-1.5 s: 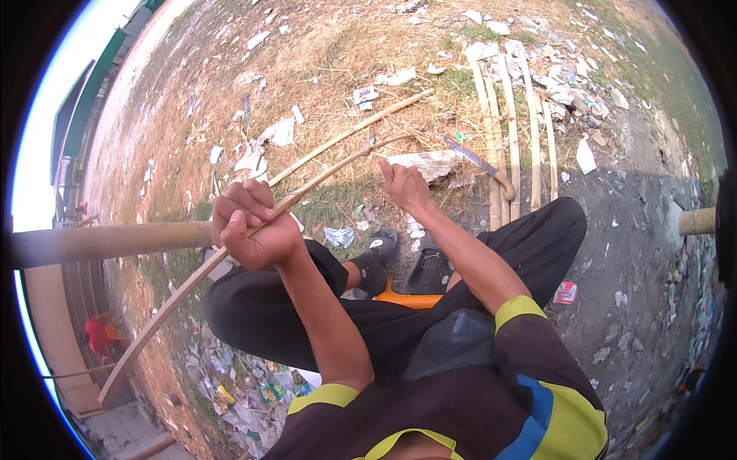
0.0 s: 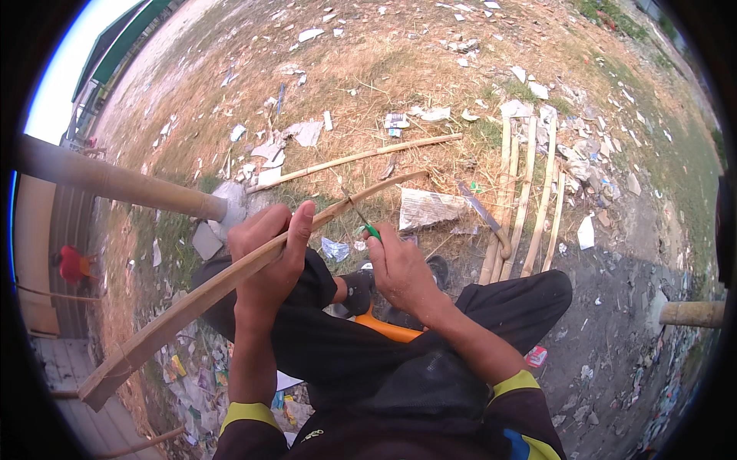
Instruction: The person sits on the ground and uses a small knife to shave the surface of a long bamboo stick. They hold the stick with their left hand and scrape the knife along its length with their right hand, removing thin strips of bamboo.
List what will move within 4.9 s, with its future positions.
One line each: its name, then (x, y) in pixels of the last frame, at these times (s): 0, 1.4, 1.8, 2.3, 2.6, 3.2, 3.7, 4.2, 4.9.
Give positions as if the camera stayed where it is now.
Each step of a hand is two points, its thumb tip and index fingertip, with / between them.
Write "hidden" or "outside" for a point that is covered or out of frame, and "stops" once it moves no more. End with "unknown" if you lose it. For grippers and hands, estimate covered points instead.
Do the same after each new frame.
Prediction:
long split bamboo strip: (276, 245) (265, 238) (266, 238) (261, 235) (257, 239) (265, 246) stops
small green-handled knife: (365, 223) (364, 201) (379, 199) (392, 197) (347, 214) (349, 211) (373, 204) (379, 198) (412, 194)
left hand: (294, 205)/(283, 237) (278, 198)/(285, 226) (278, 201)/(286, 228) (277, 197)/(283, 224) (271, 201)/(277, 231) (284, 203)/(280, 236) stops
right hand: (370, 242)/(376, 238) (369, 220)/(380, 218) (379, 212)/(388, 210) (395, 212)/(404, 212) (348, 229)/(360, 226) (352, 230)/(365, 229) (373, 216)/(384, 217) (378, 213)/(387, 213) (410, 201)/(417, 202)

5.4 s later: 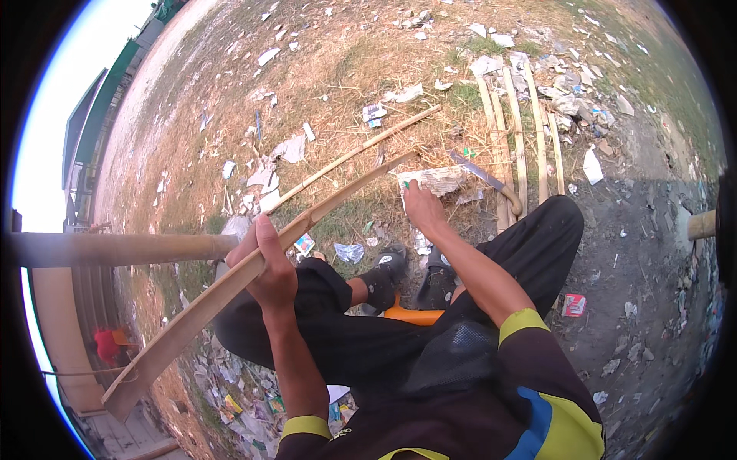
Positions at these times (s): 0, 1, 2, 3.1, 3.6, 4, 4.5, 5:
long split bamboo strip: (253, 263) (245, 255) (263, 270) (271, 271) (275, 271) (271, 268) (255, 267) (272, 267)
small green-handled knife: (404, 182) (382, 178) (364, 191) (380, 201) (379, 197) (372, 189) (372, 189) (409, 177)
left hand: (256, 216)/(271, 239) (254, 215)/(267, 222) (273, 229)/(278, 254) (283, 229)/(285, 254) (289, 236)/(292, 246) (287, 234)/(296, 238) (275, 233)/(287, 237) (288, 233)/(300, 237)
right hand: (404, 189)/(413, 188) (382, 188)/(390, 189) (370, 205)/(378, 202) (380, 210)/(388, 207) (378, 211)/(388, 207) (379, 199)/(389, 197) (376, 196)/(386, 195) (406, 185)/(414, 185)

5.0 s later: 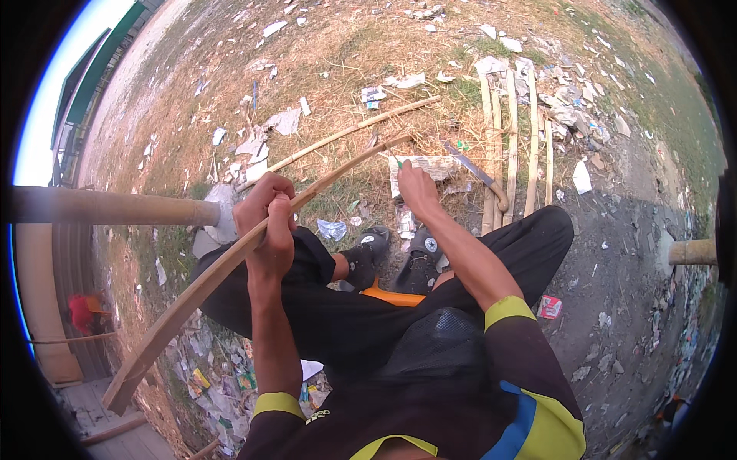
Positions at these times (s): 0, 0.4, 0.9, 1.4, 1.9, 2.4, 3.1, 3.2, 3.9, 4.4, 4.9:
long split bamboo strip: (259, 233) (239, 237) (234, 235) (240, 232) (252, 240) (260, 244) (285, 237) (279, 235) (293, 242) (273, 245) (268, 239)
small green-handled knife: (398, 163) (358, 169) (355, 172) (374, 164) (419, 168) (354, 172) (359, 195) (365, 186) (364, 197) (359, 188) (370, 180)
left hand: (279, 199)/(291, 206) (255, 198)/(273, 204) (253, 196)/(269, 203) (259, 195)/(277, 204) (268, 202)/(284, 211) (278, 204)/(286, 210) (294, 207)/(297, 207) (293, 205)/(296, 205) (300, 210)/(307, 213) (291, 211)/(302, 212) (287, 208)/(301, 208)
right hand: (395, 170)/(403, 171) (361, 178)/(369, 175) (360, 178)/(368, 176) (377, 173)/(384, 174) (418, 169)/(422, 170) (363, 178)/(369, 176) (361, 204)/(371, 202) (365, 199)/(376, 198) (365, 205)/(374, 202) (365, 200)/(371, 196) (369, 193)/(377, 191)

